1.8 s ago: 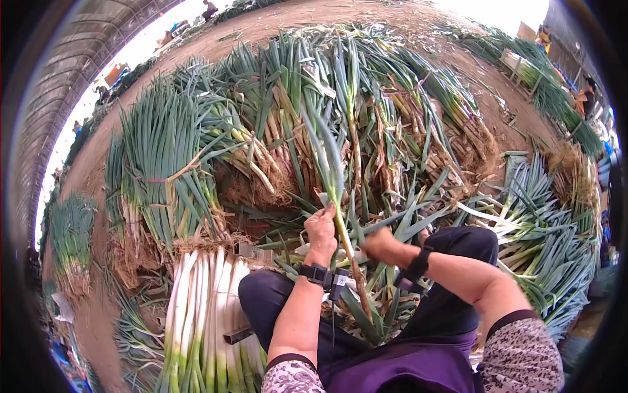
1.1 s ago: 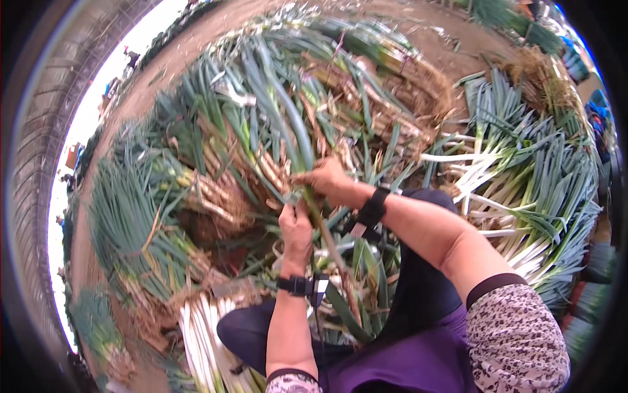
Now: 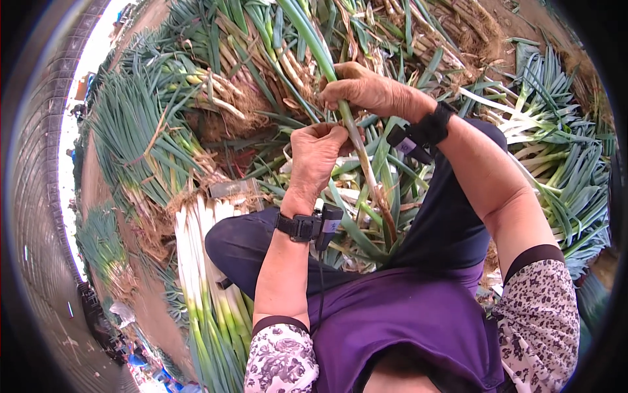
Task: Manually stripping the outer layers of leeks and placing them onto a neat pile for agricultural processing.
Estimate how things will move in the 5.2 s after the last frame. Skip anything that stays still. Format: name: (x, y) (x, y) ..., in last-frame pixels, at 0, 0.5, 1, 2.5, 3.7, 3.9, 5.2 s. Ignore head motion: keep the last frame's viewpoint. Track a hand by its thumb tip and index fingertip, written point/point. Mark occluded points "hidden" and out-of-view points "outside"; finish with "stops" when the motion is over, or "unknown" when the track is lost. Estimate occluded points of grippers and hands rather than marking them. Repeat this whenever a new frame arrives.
thin leek: (343, 106) (341, 119) (341, 104) (361, 87) (386, 73) (383, 70) (392, 78)
left hand: (348, 125)/(353, 129) (341, 150)/(352, 153) (315, 190)/(318, 186) (372, 155)/(371, 155) (348, 176)/(347, 171) (362, 150)/(360, 145) (348, 162)/(360, 165)
right hand: (324, 94)/(324, 94) (323, 117)/(318, 115) (317, 95)/(327, 89) (338, 45)/(334, 51) (391, 9)/(385, 27) (379, 17)/(376, 29) (393, 25)/(393, 34)

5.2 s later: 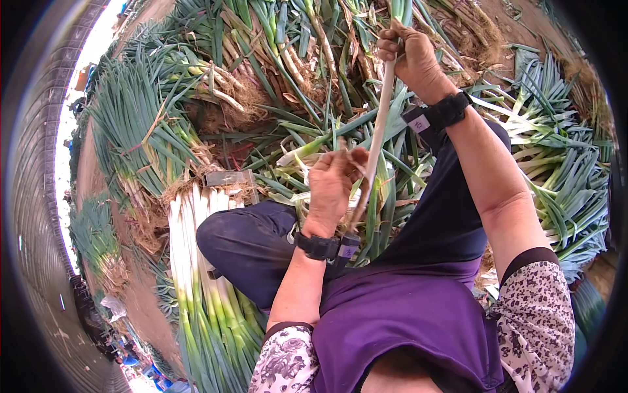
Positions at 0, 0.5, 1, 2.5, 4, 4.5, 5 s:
thin leek: (390, 71) (428, 59) (396, 74) (427, 67) (114, 326) hidden hidden
left hand: (345, 149)/(356, 153) (324, 214)/(317, 215) (372, 154)/(368, 149) (351, 191)/(346, 198) (146, 355)/(138, 353) (285, 138)/(295, 141) (310, 159)/(308, 150)
right hand: (393, 21)/(392, 29) (448, 4)/(436, 18) (399, 8)/(394, 31) (439, 15)/(437, 31) (266, 81)/(276, 87) (324, 99)/(332, 105) (332, 81)/(338, 77)

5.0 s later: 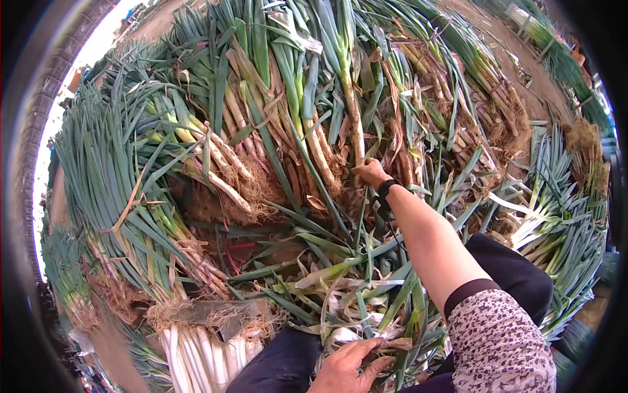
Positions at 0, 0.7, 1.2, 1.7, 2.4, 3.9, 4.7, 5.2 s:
thick leek with broad leaves: (351, 103) (373, 315) (380, 278) (383, 289) (422, 277) (432, 254) (446, 241) (457, 248)
left hand: (389, 356)/(381, 340) (342, 245)/(353, 247) (365, 250)/(376, 248) (368, 282)/(375, 276) (419, 297)/(432, 287) (450, 271)/(433, 270) (349, 295)/(351, 288) (446, 293)/(438, 278)
right hand: (351, 176)/(357, 170) outside/(405, 391) (374, 223)/(370, 232) (383, 233)/(372, 243) (447, 215)/(420, 228) (465, 236)/(464, 212) (509, 216)/(489, 190) (533, 191)/(499, 187)

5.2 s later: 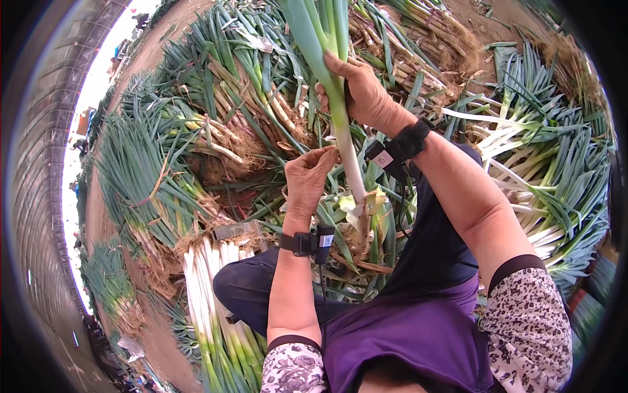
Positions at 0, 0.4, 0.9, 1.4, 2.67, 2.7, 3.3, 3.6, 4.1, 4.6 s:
thick leek with broad leaves: (341, 123) (355, 132) (349, 150) (350, 160) (316, 133) (317, 132) (314, 145) (318, 138) (330, 130) (347, 125)
left hand: (334, 153)/(334, 147) (349, 160)/(352, 154) (343, 171)/(346, 167) (348, 177)/(351, 180) (349, 185)/(342, 176) (344, 186)/(340, 177) (329, 183)/(323, 184) (322, 186)/(318, 188) (352, 190)/(334, 187) (359, 257)/(355, 248)
right hand: (326, 55)/(316, 66) (344, 51)/(329, 70) (326, 72)/(314, 100) (321, 82)/(312, 116) (304, 109)/(298, 98) (305, 119)/(296, 107) (296, 133)/(307, 120) (295, 110)/(311, 97) (304, 87)/(325, 74) (324, 69)/(331, 68)

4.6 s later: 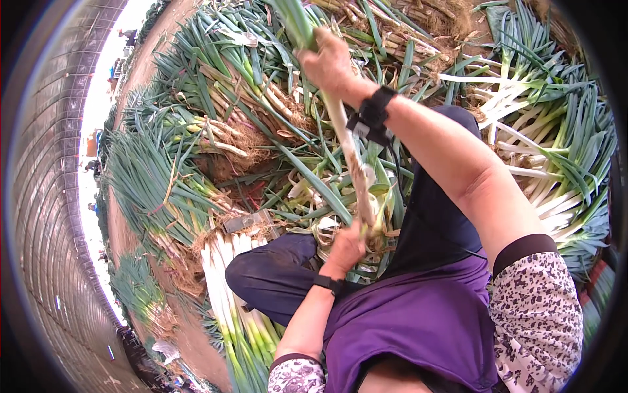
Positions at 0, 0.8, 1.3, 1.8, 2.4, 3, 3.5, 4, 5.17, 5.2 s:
thick leek with broad leaves: (333, 103) (336, 98) (358, 86) (355, 81) (366, 82) (377, 92) (392, 86) (399, 81) (431, 75) (429, 74)
left hand: (367, 235)/(362, 226) (346, 152)/(342, 155) (350, 182)/(334, 168) (384, 224)/(384, 224) (362, 165)/(374, 159) (367, 190)/(372, 187) (365, 195)/(372, 197) (357, 198)/(353, 182) (306, 259)/(292, 246) (299, 247)/(282, 226)
right hand: (299, 52)/(306, 50) (315, 40)/(321, 24) (337, 11)/(340, 4) (342, 7)/(344, 1) outside/(331, 6) outside/(364, 32) outside/(370, 22) outside/(396, 8) (428, 1)/(430, 14) (427, 1)/(430, 15)

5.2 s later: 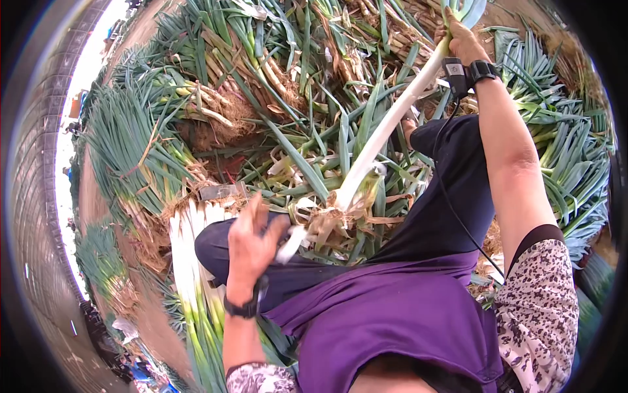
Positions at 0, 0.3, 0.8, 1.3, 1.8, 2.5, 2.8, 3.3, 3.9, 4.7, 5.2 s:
thick leek with broad leaves: (428, 73) (414, 78) (427, 83) (420, 61) (347, 52) (232, 109) (52, 218) (162, 311) (201, 312) stops
left hand: (278, 220)/(262, 196) (354, 160)/(384, 167) (301, 256)/(307, 270) (252, 191)/(256, 195) (334, 66)/(328, 62) (251, 82)/(256, 84) (50, 194)/(55, 193) (170, 324)/(148, 315) (218, 340)/(201, 337) (212, 343)/(199, 338) (212, 339)/(200, 336)
right hand: (441, 7)/(440, 19) (422, 10)/(421, 26) (447, 19)/(443, 32) (452, 14)/(446, 24) (380, 28)/(370, 35) (323, 93)/(320, 75) (398, 78)/(399, 73) (259, 119)/(275, 115) (214, 205)/(219, 201) (173, 224)/(165, 218) (190, 253)/(178, 258)

